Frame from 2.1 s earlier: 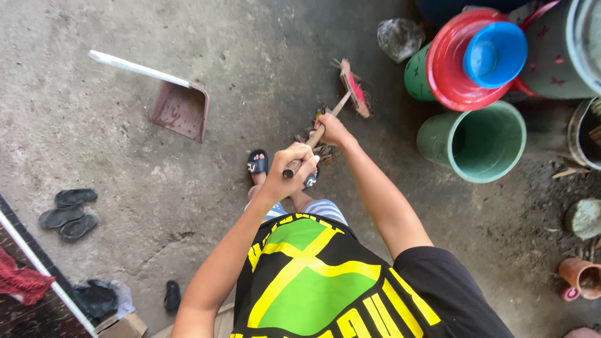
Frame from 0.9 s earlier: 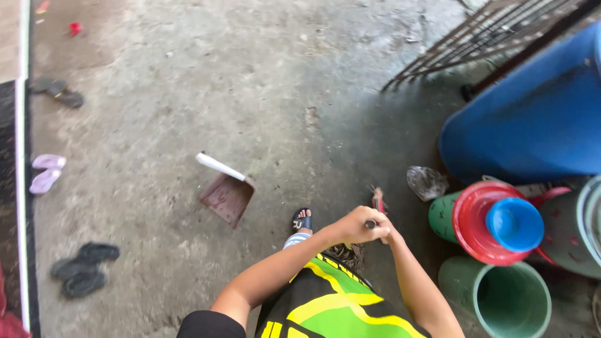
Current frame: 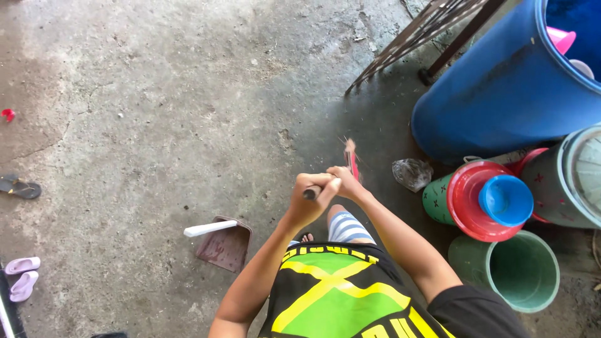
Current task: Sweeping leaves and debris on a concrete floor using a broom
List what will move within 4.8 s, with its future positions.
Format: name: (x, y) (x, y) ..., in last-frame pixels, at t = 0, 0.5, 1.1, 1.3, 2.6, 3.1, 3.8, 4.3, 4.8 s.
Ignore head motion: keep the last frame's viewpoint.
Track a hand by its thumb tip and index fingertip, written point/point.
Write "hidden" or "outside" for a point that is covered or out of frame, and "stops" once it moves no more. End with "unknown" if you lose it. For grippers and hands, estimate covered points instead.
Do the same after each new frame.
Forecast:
wooden-handled broom with red head: (336, 178) (311, 39) outside outside outside outside outside outside outside
slatted wooden gate: (418, 33) (418, 33) (418, 33) (418, 33) outside outside outside outside outside
left hand: (336, 182)/(327, 202) (307, 24)/(295, 43) outside outside outside outside outside outside outside
right hand: (325, 184)/(332, 182) (295, 58)/(307, 65) outside outside outside outside outside outside outside

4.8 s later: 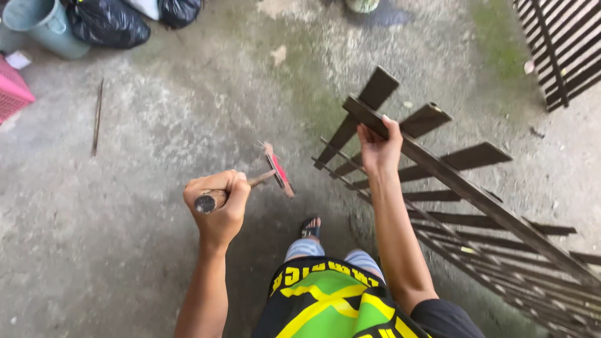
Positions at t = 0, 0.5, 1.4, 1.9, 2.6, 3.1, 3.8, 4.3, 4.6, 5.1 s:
wooden-handled broom with red head: (252, 182) outside outside outside outside outside outside (591, 47) (561, 97) (542, 120)
slatted wooden gate: (460, 211) (516, 86) outside outside outside outside (583, 295) stops
left hand: (242, 178)/(225, 211) outside outside outside outside outside outside outside (595, 73)/(588, 76) (589, 100)/(581, 108)
right hand: (386, 117)/(379, 126) outside/(480, 5) outside outside outside outside outside (554, 81)/(561, 78) (522, 120)/(532, 119) (498, 135)/(501, 141)

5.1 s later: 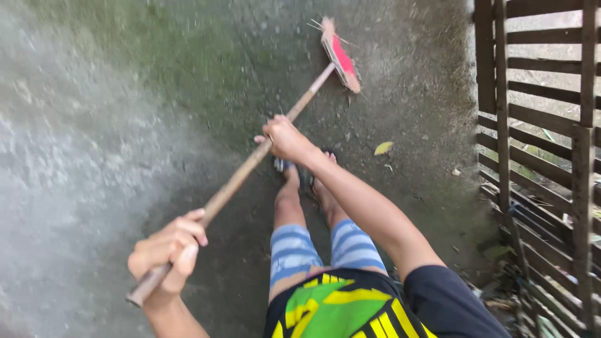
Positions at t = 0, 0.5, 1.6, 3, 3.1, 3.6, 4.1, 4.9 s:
wooden-handled broom with red head: (268, 146) (295, 166) (200, 265) (215, 330) (244, 318) (270, 316) outside outside
broad yellow leaf: (383, 148) (383, 148) (383, 148) (383, 148) (383, 148) hidden hidden (249, 303)
left hand: (196, 247)/(183, 273) (243, 242)/(238, 251) outside outside outside outside outside outside
right hand: (257, 141)/(270, 142) (307, 152)/(310, 150) (225, 229)/(224, 230) (217, 306)/(218, 303) (255, 287)/(254, 287) (284, 271)/(291, 272) outside outside

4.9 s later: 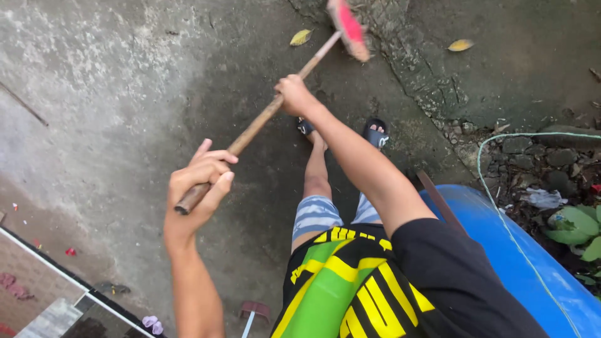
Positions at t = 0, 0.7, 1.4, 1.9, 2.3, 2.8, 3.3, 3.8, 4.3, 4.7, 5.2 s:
wooden-handled broom with red head: (277, 103) (441, 115) (408, 148) (404, 156) (496, 128) (439, 168) (457, 160) (331, 235) (335, 257) (438, 229) (395, 244)
broad yellow leaf: (300, 38) (284, 58) stops
orange-yellow leaf: (460, 45) (460, 45) (460, 45) (460, 45) (460, 45) (501, 103) (361, 70) stops
left hand: (230, 173)/(216, 196) (412, 190)/(398, 197) (450, 231)/(438, 259) (419, 268)/(392, 294) (521, 186)/(501, 195) (477, 264)/(450, 292) (451, 247)/(423, 258) (317, 333)/outside outside (410, 282)/(404, 288) (352, 311)/(340, 322)
right hand: (278, 100)/(281, 101) (415, 104)/(424, 105) (367, 126)/(378, 132) (365, 137)/(372, 143) (475, 114)/(478, 110) (390, 140)/(403, 148) (430, 140)/(436, 137) (322, 209)/(326, 208) (338, 222)/(334, 223) (437, 198)/(446, 200) (386, 198)/(400, 211)

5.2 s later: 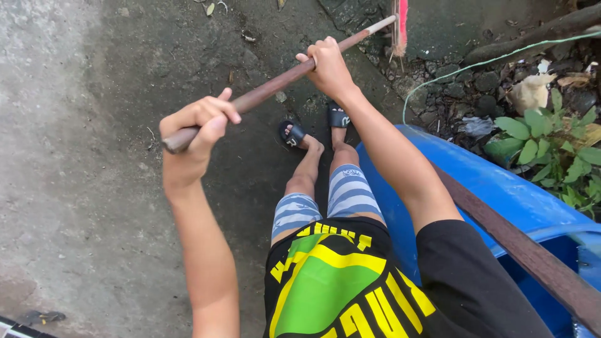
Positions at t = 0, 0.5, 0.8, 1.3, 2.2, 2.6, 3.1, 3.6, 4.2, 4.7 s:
wooden-handled broom with red head: (300, 70) (354, 55) (269, 68) (319, 57) (350, 14) outside outside outside outside (335, 15)
left hand: (223, 116)/(211, 142) (332, 94)/(315, 112) (231, 113)/(218, 157) (286, 111)/(285, 131) (298, 41)/(298, 60) outside outside outside outside/(428, 4) (321, 41)/(289, 84)
right hand: (298, 55)/(317, 68) (344, 47)/(358, 59) (247, 74)/(267, 77) (309, 68)/(319, 63) (317, 32)/(332, 40) outside outside outside (379, 6)/(393, 16) (286, 38)/(313, 49)

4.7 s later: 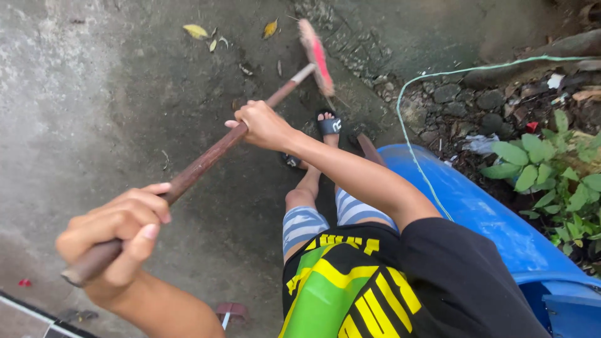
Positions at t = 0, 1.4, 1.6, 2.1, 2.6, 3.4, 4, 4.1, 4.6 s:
wooden-handled broom with red head: (239, 132) (372, 28) (409, 35) (378, 56) (319, 79) (180, 239) (180, 222) (162, 250) (135, 293)
left hand: (153, 226)/(135, 253) (342, 46)/(314, 79) (375, 42)/(358, 64) (360, 84)/(336, 104) (263, 136)/(255, 154) outside (136, 318)/(138, 326) outside outside
right hand: (226, 125)/(250, 132) (337, 26)/(349, 42) (384, 31)/(392, 46) (355, 45)/(360, 60) (301, 65)/(312, 79) (194, 218)/(207, 210) (212, 185)/(214, 181) (195, 210)/(200, 207) (181, 244)/(181, 242)

